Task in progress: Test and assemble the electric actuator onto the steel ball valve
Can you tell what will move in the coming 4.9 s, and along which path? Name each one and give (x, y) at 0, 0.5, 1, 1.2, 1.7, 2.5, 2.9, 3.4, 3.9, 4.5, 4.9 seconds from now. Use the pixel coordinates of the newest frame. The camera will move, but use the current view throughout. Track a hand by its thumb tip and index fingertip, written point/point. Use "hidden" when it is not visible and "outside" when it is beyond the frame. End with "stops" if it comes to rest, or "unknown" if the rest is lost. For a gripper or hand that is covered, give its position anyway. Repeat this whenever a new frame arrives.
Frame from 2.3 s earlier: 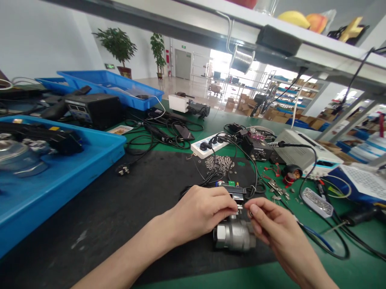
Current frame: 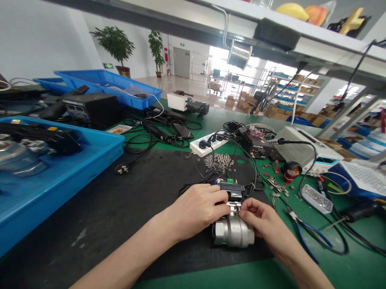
left hand: (227, 211)/(227, 213) (201, 222)/(206, 226) (199, 222)/(205, 227) (222, 215)/(224, 215) (230, 214)/(234, 216) (221, 209)/(231, 204) (224, 207)/(231, 202) (251, 234)/(243, 221) (250, 237)/(248, 217) (244, 236)/(246, 214) (245, 240)/(246, 213)

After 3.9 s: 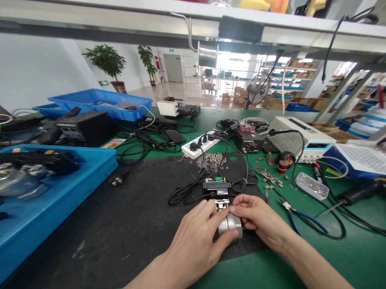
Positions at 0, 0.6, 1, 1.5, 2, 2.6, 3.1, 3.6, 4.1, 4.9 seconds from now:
right hand: (230, 208)/(234, 207) (228, 206)/(232, 205) (229, 205)/(230, 209) (229, 206)/(227, 212) stops

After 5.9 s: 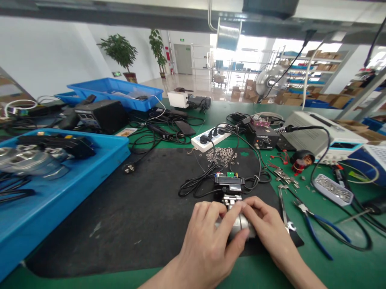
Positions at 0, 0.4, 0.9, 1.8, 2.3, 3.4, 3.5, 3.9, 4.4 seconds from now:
steel ball valve with black electric actuator: (232, 206) (233, 206) (233, 207) (232, 207) (225, 211) (222, 213) stops
small silver open-end wrench: (288, 226) (288, 226) (288, 226) (272, 225) (267, 224) (280, 207) (283, 200) (250, 197) (264, 214)
left hand: (239, 230)/(241, 204) (235, 230)/(234, 203) (231, 227)/(232, 202) (242, 246)/(245, 212) (225, 247)/(233, 219) (223, 248)/(232, 218) (223, 247)/(232, 219) (226, 252)/(233, 220) (225, 251)/(232, 220)
right hand: (240, 204)/(240, 211) (243, 202)/(240, 212) (245, 200)/(242, 212) (262, 213)/(261, 211) (275, 225)/(270, 228) (265, 213)/(264, 204) (256, 202)/(258, 206) (230, 192)/(238, 202) (255, 215)/(252, 212)

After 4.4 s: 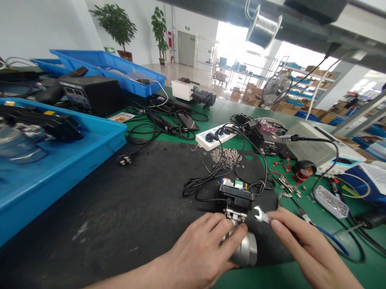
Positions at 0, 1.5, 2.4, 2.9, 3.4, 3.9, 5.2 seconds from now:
small silver open-end wrench: (276, 224) (265, 225) (264, 229) (259, 228) (265, 230) (262, 229) (260, 218)
left hand: (239, 264)/(247, 229) (238, 262)/(250, 230) (237, 260)/(250, 233) (236, 260)/(248, 231) (238, 262)/(249, 232) (237, 261)/(249, 229) (250, 273)/(248, 234)
right hand: (274, 226)/(267, 222) (247, 219)/(247, 225) (281, 250)/(269, 241) (263, 235)/(260, 232) (283, 248)/(272, 235) (274, 239)/(267, 236) (272, 218)/(274, 229)

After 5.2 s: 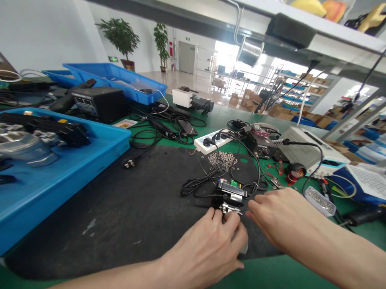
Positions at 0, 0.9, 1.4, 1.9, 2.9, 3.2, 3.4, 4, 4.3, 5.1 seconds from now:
small silver open-end wrench: (249, 213) (266, 223) (276, 229) (267, 221) (245, 203) (251, 210) (229, 209) (247, 211) (237, 201) (226, 205)
left hand: (240, 262)/(239, 228) (226, 226)/(238, 225) (236, 243)/(226, 224) (223, 212)/(225, 220) (248, 263)/(229, 214) (248, 264)/(229, 215) (253, 269)/(237, 219) (245, 260)/(236, 222) (245, 266)/(236, 226) (250, 264)/(236, 223)

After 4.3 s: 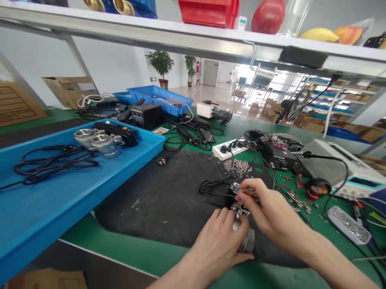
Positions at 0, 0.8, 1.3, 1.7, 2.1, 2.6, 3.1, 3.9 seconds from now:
steel ball valve with black electric actuator: (241, 216) (239, 217) (241, 202) (239, 210) (241, 214) stops
small silver open-end wrench: (244, 197) (234, 198) (241, 197) (245, 196) (249, 206) (268, 219) (270, 228) (259, 226)
left hand: (251, 263)/(244, 225) (255, 260)/(245, 223) (238, 221)/(243, 226) (240, 221)/(243, 220) (255, 261)/(245, 221) (255, 258)/(245, 221) stops
right hand: (244, 197)/(239, 192) (217, 173)/(221, 190) (248, 182)/(249, 207) (263, 195)/(265, 218) (249, 200)/(248, 207) (281, 232)/(275, 224) (286, 249)/(278, 234) (261, 231)/(262, 239)

